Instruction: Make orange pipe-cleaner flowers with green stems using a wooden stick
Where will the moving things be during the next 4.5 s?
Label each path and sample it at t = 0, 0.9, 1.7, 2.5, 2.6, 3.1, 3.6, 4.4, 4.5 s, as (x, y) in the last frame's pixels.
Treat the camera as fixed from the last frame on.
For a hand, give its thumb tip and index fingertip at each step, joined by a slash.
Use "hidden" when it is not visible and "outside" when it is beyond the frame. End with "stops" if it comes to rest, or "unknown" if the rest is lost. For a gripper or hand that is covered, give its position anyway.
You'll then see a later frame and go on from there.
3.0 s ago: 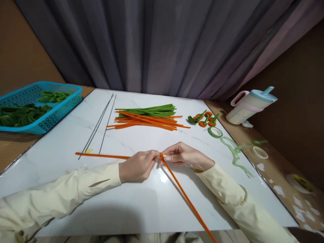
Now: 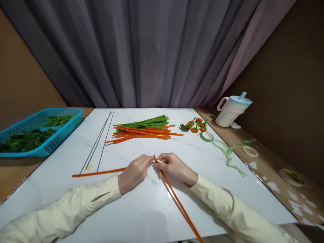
orange pipe cleaner: (112, 171) (112, 171) (113, 172) (113, 172) (113, 172) (113, 172) (113, 171) (121, 161) (121, 162)
orange pipe cleaner: (178, 200) (190, 195) (193, 200) (190, 200) stops
wooden stick: (160, 170) (165, 162) (174, 167) stops
right hand: (154, 164)/(157, 167) (160, 163)/(157, 165) stops

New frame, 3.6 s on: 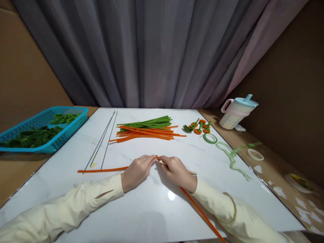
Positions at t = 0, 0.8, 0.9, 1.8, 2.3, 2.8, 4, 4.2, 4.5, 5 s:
orange pipe cleaner: (116, 169) (124, 160) (124, 161) stops
orange pipe cleaner: (191, 200) (190, 201) (191, 201) (198, 200) (200, 200) (199, 201) (209, 213) (210, 214) (209, 214) (208, 208)
wooden stick: (178, 167) (177, 167) (177, 168) (180, 164) (190, 161) (181, 154) (180, 153) stops
right hand: (163, 164)/(157, 163) (163, 164)/(159, 167) (163, 165)/(160, 168) (163, 164)/(158, 161) (160, 165)/(159, 154) (157, 163)/(154, 147) (159, 160)/(156, 151) (157, 161)/(159, 159) (156, 161)/(157, 150) (160, 161)/(162, 163)

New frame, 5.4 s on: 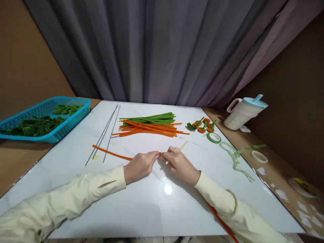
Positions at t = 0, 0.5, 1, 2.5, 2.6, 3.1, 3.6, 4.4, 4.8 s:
orange pipe cleaner: (210, 207) (209, 204) (209, 199) (191, 160) (192, 160) (192, 161) stops
wooden stick: (178, 151) (177, 152) (177, 150) (179, 151) (180, 152) (183, 152) (176, 162) (175, 165) (173, 160)
right hand: (170, 160)/(164, 163) (171, 160)/(163, 161) (171, 159)/(161, 159) (174, 150)/(170, 155) (171, 155)/(171, 162) (166, 148)/(165, 151) (160, 155)/(153, 151) (160, 157)/(157, 156) (161, 155)/(157, 154)

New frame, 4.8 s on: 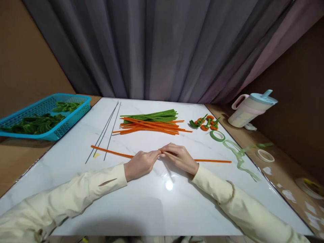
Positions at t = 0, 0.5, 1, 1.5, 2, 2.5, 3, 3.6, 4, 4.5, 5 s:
orange pipe cleaner: (197, 161) (199, 161) (200, 161) (199, 161) (200, 162) (202, 163) (204, 164) stops
wooden stick: (175, 159) (182, 147) (180, 156) (179, 158) (180, 157) (182, 159) (182, 153) (179, 142) (178, 145) (178, 148) (179, 151)
right hand: (162, 153)/(158, 152) (164, 150)/(160, 151) (160, 161)/(158, 154) (163, 156)/(159, 156) (162, 155)/(161, 156) (163, 158)/(160, 155) (163, 157)/(160, 153) (167, 145)/(164, 148) (164, 149)/(162, 153) (162, 160)/(160, 155) (162, 159)/(160, 157)

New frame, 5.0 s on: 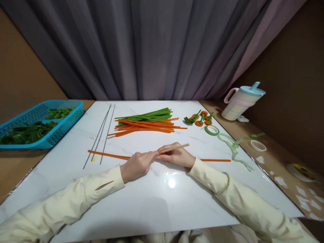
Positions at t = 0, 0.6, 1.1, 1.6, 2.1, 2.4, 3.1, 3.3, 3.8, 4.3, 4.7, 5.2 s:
orange pipe cleaner: (199, 160) (199, 160) (198, 160) (195, 157) (194, 156) (194, 155) (192, 155) (192, 154) (191, 153) (189, 148) stops
wooden stick: (174, 148) (174, 149) (174, 149) (172, 160) (171, 162) (171, 157) (172, 162) (172, 164) (173, 165) (174, 156) (179, 150) (171, 160)
right hand: (157, 158)/(156, 156) (158, 158)/(158, 156) (157, 158)/(158, 158) (160, 156)/(155, 155) (161, 158)/(157, 159) (160, 157)/(156, 157) (161, 158)/(155, 159) (161, 158)/(155, 160) (158, 160)/(156, 164) (161, 156)/(159, 154) (168, 144)/(163, 142) (162, 156)/(158, 156)

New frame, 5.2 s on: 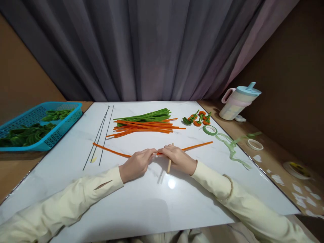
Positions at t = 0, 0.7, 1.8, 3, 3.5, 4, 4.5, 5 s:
orange pipe cleaner: (124, 155) (122, 156) (111, 163) (114, 160) stops
orange pipe cleaner: (186, 149) (186, 144) (175, 140) stops
wooden stick: (170, 160) (171, 155) (160, 160) (165, 143) (165, 137) (171, 135) (168, 150) (170, 152)
left hand: (153, 155)/(158, 155) (155, 155)/(156, 155) (152, 164)/(157, 152) (156, 167)/(157, 146) (157, 154)/(158, 155) (158, 156)/(157, 154) (158, 160)/(151, 164) (152, 155)/(151, 163)
right hand: (160, 156)/(157, 156) (164, 149)/(161, 151) (162, 164)/(156, 156) (169, 148)/(169, 149) (163, 132)/(165, 133) (164, 134)/(161, 138) (156, 147)/(156, 169) (155, 152)/(163, 169)

